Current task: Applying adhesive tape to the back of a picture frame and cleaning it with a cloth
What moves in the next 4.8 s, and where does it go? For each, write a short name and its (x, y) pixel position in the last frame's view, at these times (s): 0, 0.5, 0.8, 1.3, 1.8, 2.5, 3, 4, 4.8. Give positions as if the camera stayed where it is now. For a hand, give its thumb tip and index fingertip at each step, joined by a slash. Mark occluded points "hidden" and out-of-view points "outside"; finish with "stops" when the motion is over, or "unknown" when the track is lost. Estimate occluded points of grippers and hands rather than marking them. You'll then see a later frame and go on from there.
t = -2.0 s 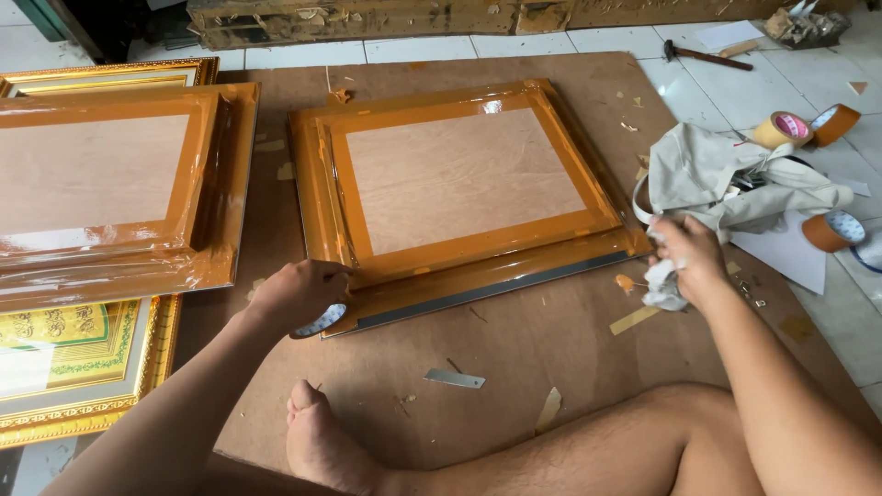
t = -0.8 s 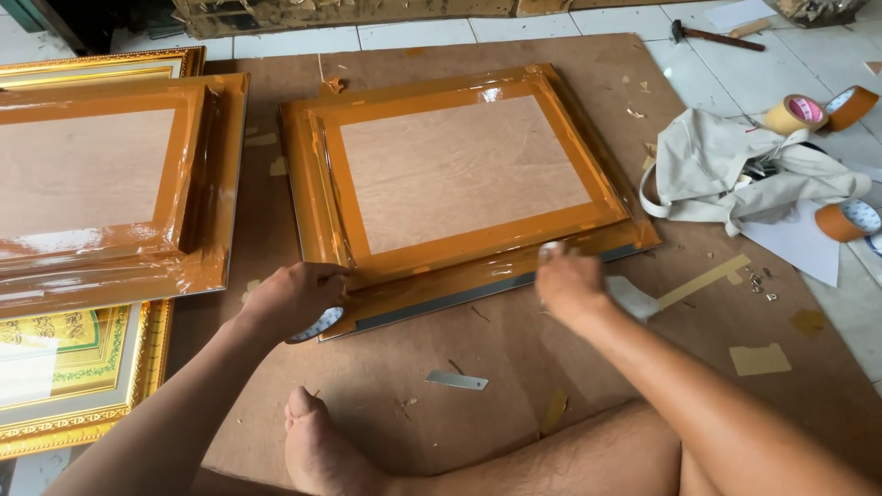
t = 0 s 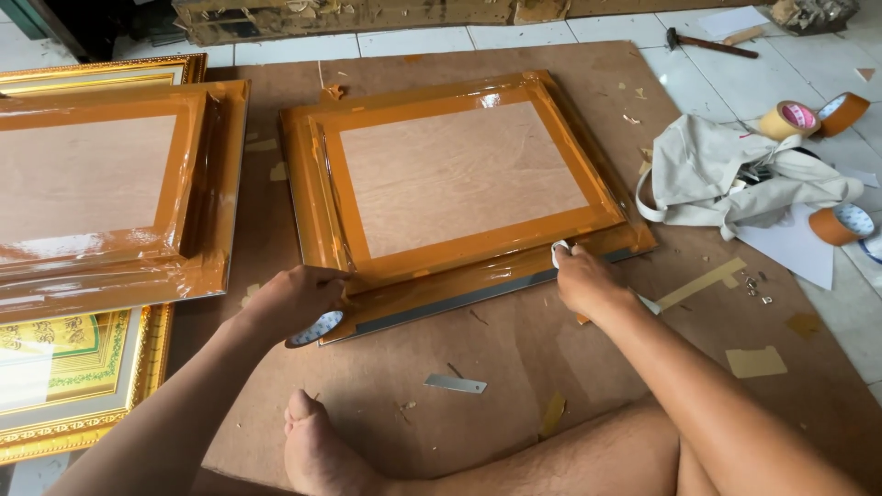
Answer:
brown tape roll with blue-patterned core: (311, 324) (309, 324) (310, 325) (307, 327) (317, 330) (346, 336) (347, 336) (375, 313) (322, 342)
small white cloth rag: (562, 255) (587, 275) (606, 275) (586, 295) (560, 310) (568, 305) (549, 301) (553, 286) (550, 284)
left hand: (339, 287)/(345, 284) (335, 290)/(345, 284) (336, 292)/(344, 285) (354, 297)/(315, 273) (357, 299)/(325, 273) (372, 301)/(343, 280) (370, 299)/(342, 279) (371, 301)/(361, 327) (344, 326)/(326, 308)
right hand: (563, 279)/(564, 251) (588, 260)/(596, 260) (567, 263)/(567, 252) (580, 285)/(589, 255) (493, 307)/(480, 280) (501, 301)/(492, 271) (487, 307)/(477, 280) (565, 259)/(570, 242) (567, 258)/(570, 240)

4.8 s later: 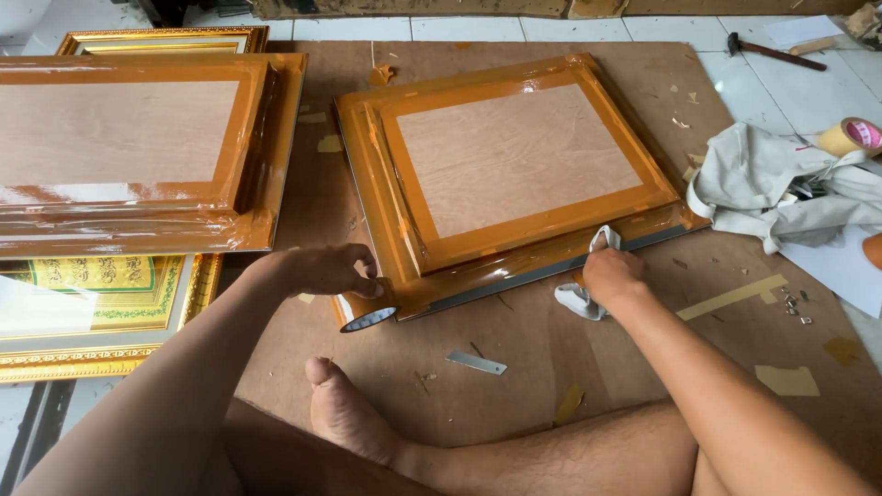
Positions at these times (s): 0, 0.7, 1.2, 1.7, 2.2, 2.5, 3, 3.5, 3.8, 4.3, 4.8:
small white cloth rag: (582, 285) (566, 267) (514, 313) (575, 284) (446, 346) (564, 318) (522, 328) (528, 329) (523, 330) (516, 328) (529, 323)
left hand: (386, 297)/(368, 279) (388, 298)/(381, 278) (403, 290)/(388, 270) (387, 298)/(378, 292) (399, 295)/(389, 276) (377, 304)/(383, 286) (396, 306)/(387, 310) (387, 303)/(379, 303) (400, 307)/(381, 307) (384, 309)/(392, 300) (395, 304)/(387, 284)
right hand: (603, 260)/(607, 244) (571, 259)/(561, 248) (415, 314)/(409, 301) (585, 284)/(591, 237) (477, 320)/(478, 302) (605, 261)/(608, 236) (442, 312)/(428, 299) (447, 313)/(430, 304) (437, 308)/(423, 300) (429, 311)/(412, 310) (447, 313)/(430, 310)

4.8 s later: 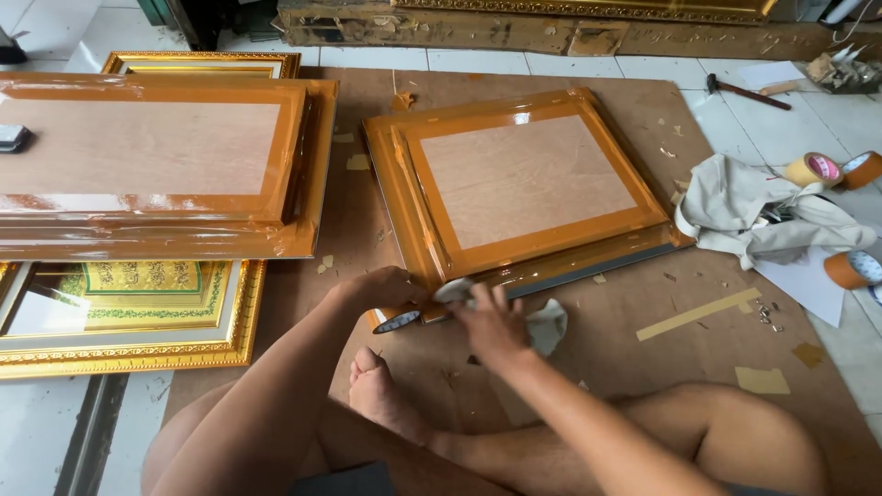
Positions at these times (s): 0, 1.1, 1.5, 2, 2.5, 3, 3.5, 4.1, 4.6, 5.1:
brown tape roll with blue-patterned core: (394, 318) (377, 316) (383, 320) (381, 316) (383, 315) (384, 314) (382, 316) (375, 321) (404, 273) (440, 240)
small white cloth rag: (540, 324) (510, 315) (543, 317) (550, 308) (550, 308) (550, 308) (550, 308) (538, 314) (544, 331) (544, 331)
silver cutter blade: (490, 361) (490, 361) (490, 361) (479, 360) hidden hidden hidden (490, 380) stops
left hand: (423, 304)/(412, 287) (417, 307)/(409, 283) (423, 299)/(401, 275) (414, 302)/(399, 276) (411, 287)/(406, 278) (406, 286)/(402, 285) (412, 301)/(405, 281) (393, 322)/(379, 319) (412, 278)/(397, 286) (441, 242)/(423, 266)
right hand: (468, 314)/(452, 311) (459, 326)/(438, 324) (539, 311)/(549, 295) (486, 372)/(486, 357) (419, 305)/(425, 307) (412, 293)/(417, 303) (438, 348)/(447, 350) (538, 294)/(536, 269) (563, 279)/(567, 278) (590, 266)/(582, 271)

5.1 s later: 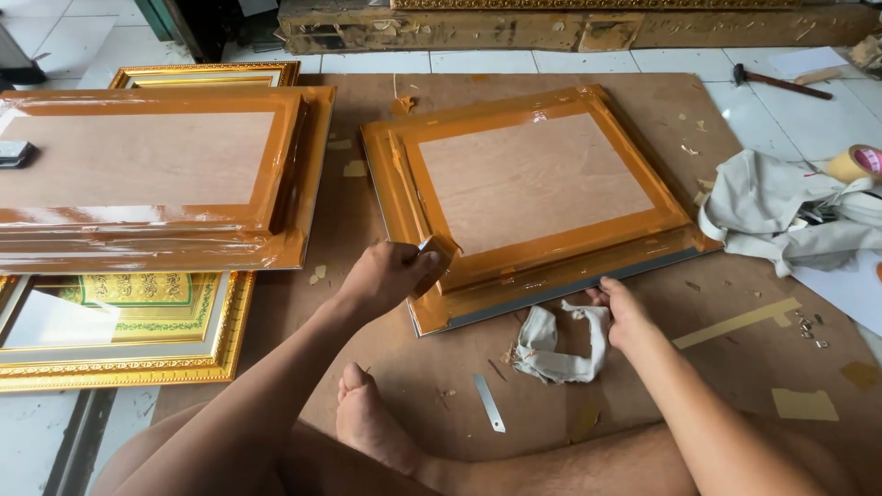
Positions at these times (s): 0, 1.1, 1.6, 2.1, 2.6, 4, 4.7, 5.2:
brown tape roll with blue-patterned core: (433, 258) (438, 267) (486, 306) (483, 309) (486, 309) (350, 305) (362, 306) (363, 310)
small white cloth rag: (558, 347) (548, 382) stops
left hand: (434, 261)/(415, 286) (442, 279)/(431, 296) (488, 343)/(469, 343) (480, 336)/(461, 335) (480, 336)/(469, 332) (356, 289)/(353, 291) (371, 293)/(370, 288) (376, 296)/(375, 296)
right hand: (605, 278)/(597, 284) (528, 344)/(533, 351) (478, 315)/(489, 282) (515, 297)/(507, 295) (511, 290)/(508, 297) (711, 255)/(703, 256) (707, 260)/(708, 266) (707, 260)/(710, 264)

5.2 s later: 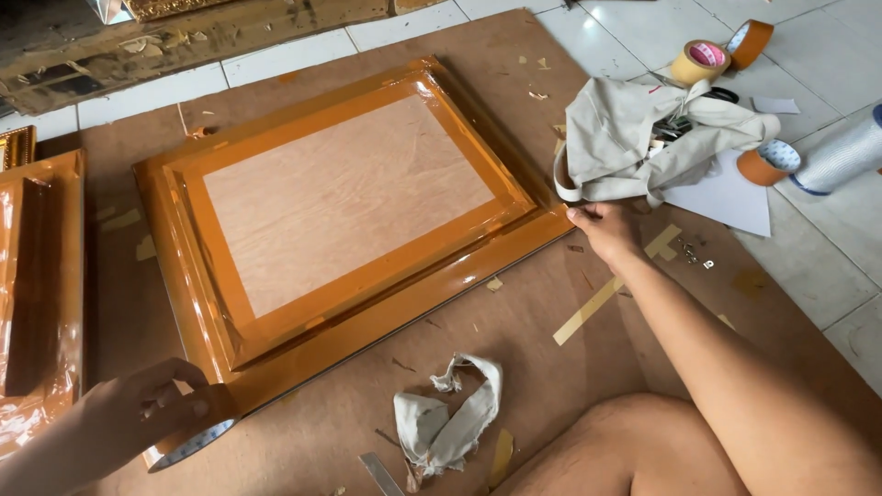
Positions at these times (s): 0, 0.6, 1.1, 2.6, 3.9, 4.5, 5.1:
right hand: (571, 215)/(577, 217) (578, 211)/(581, 215) (571, 216)/(578, 220) (580, 226)/(590, 224) (605, 240)/(616, 239) (621, 265)/(622, 254) (603, 251)/(570, 205)

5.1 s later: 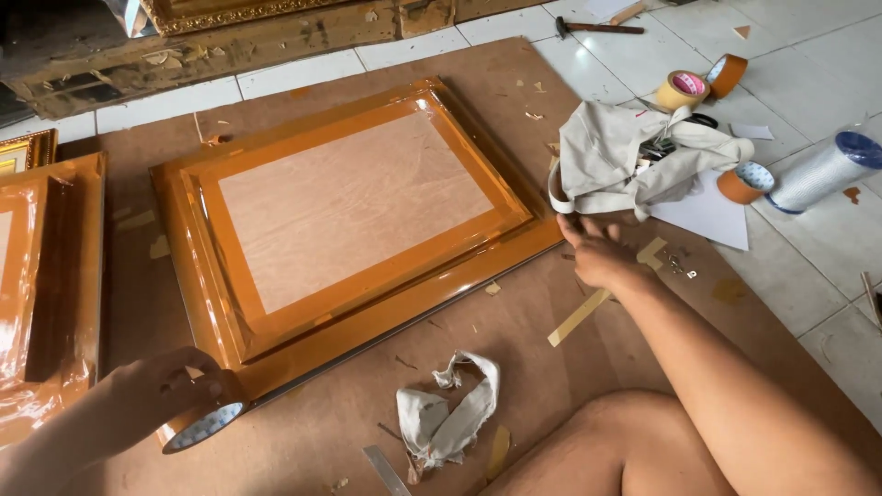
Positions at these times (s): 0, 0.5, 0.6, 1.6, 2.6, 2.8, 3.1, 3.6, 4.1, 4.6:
brown tape roll with blue-patterned core: (201, 417) (207, 413) (206, 417) hidden hidden (199, 416) (208, 421) (265, 424) (249, 426) (180, 436)
small white cloth rag: (446, 411) (446, 411) (446, 411) (452, 413) (473, 299) (528, 272) (522, 268) (433, 305) (495, 263) (500, 265)
left hand: (210, 386)/(215, 388) (226, 387)/(206, 365) (226, 392)/(222, 362) (244, 383)/(234, 370) (245, 380)/(220, 364) (239, 367)/(162, 352) (239, 378)/(187, 358) (288, 373)/(235, 357) (274, 387)/(229, 360) (185, 417)/(219, 394)
right hand: (592, 259)/(560, 216) (439, 337)/(462, 329) (414, 413)/(440, 374) (450, 381)/(447, 377) (489, 318)/(484, 280) (529, 290)/(541, 245) (521, 281)/(535, 240) (412, 344)/(417, 298) (493, 278)/(476, 257) (506, 269)/(491, 259)

